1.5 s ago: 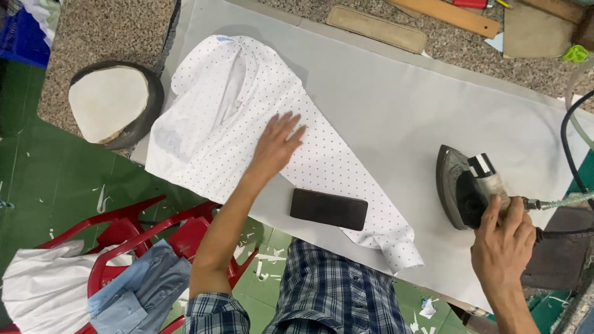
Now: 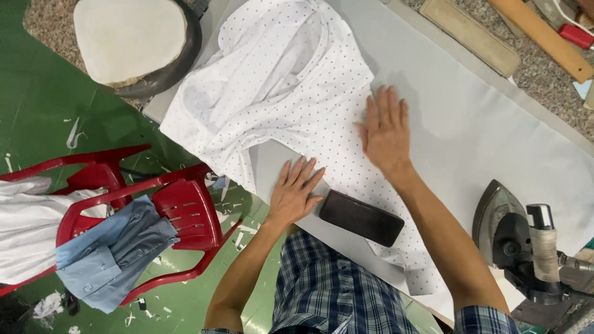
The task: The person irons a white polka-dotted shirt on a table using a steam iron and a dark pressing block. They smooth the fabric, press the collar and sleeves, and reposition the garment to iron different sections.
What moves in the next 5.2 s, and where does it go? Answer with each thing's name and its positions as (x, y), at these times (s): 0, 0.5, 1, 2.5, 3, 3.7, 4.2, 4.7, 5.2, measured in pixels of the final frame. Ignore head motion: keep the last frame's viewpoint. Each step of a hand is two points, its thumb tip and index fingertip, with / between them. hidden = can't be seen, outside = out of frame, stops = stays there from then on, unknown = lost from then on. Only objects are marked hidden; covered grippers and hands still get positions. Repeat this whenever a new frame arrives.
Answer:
white polka-dotted shirt: (297, 104) (297, 104) (297, 104) (306, 112) (298, 108) stops
steam iron: (520, 246) (520, 246) (507, 236) (514, 242) stops
dark pressing block: (362, 218) (366, 222) (374, 178) (459, 130) (459, 130) (459, 130) (459, 130) (459, 130) (464, 125)
left hand: (324, 195)/(327, 169) (352, 211)/(359, 192) (364, 188)/(390, 186) (360, 86)/(359, 80) (363, 78)/(355, 75) (395, 97)/(404, 82) (418, 211)/(430, 184) (375, 135)/(380, 105) (463, 147)/(503, 128)
right hand: (357, 121)/(366, 97) (508, 196)/(526, 183) (516, 215)/(538, 212) (418, 199)/(434, 180) (373, 190)/(387, 167) (370, 188)/(391, 168) (379, 195)/(401, 179) (385, 193)/(404, 180) (509, 275)/(568, 273)

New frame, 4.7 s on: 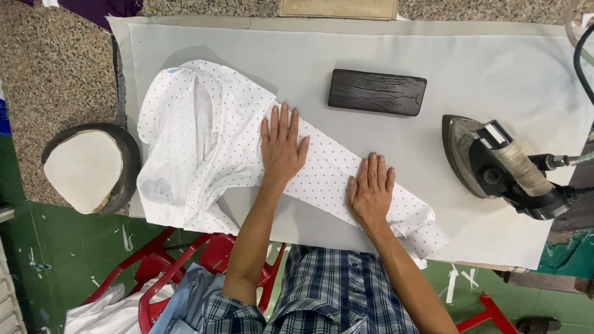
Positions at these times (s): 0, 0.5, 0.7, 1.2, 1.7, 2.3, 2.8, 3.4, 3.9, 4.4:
steam iron: (495, 165) (495, 165) (495, 165) (482, 169) (314, 160) (318, 139) (444, 154) (470, 152) (411, 172) (487, 175)
dark pressing block: (377, 92) (382, 82) (378, 124) (297, 190) (278, 194) (278, 191) (346, 179) (314, 155) (300, 150) (345, 158)
left hand: (308, 137)/(296, 110) (394, 102)/(415, 68) (400, 141)/(404, 112) (316, 188)/(305, 172) (293, 189)/(272, 177) (295, 186)/(273, 173) (362, 190)/(367, 172) (335, 158)/(325, 139) (309, 147)/(307, 133) (362, 168)/(365, 147)
right hand: (352, 178)/(363, 158) (497, 205)/(551, 178) (514, 212)/(541, 183) (461, 157)/(486, 133) (286, 159)/(302, 140) (288, 133)/(309, 126) (423, 144)/(447, 134) (459, 163)/(498, 124) (396, 173)/(414, 159) (477, 162)/(501, 158)

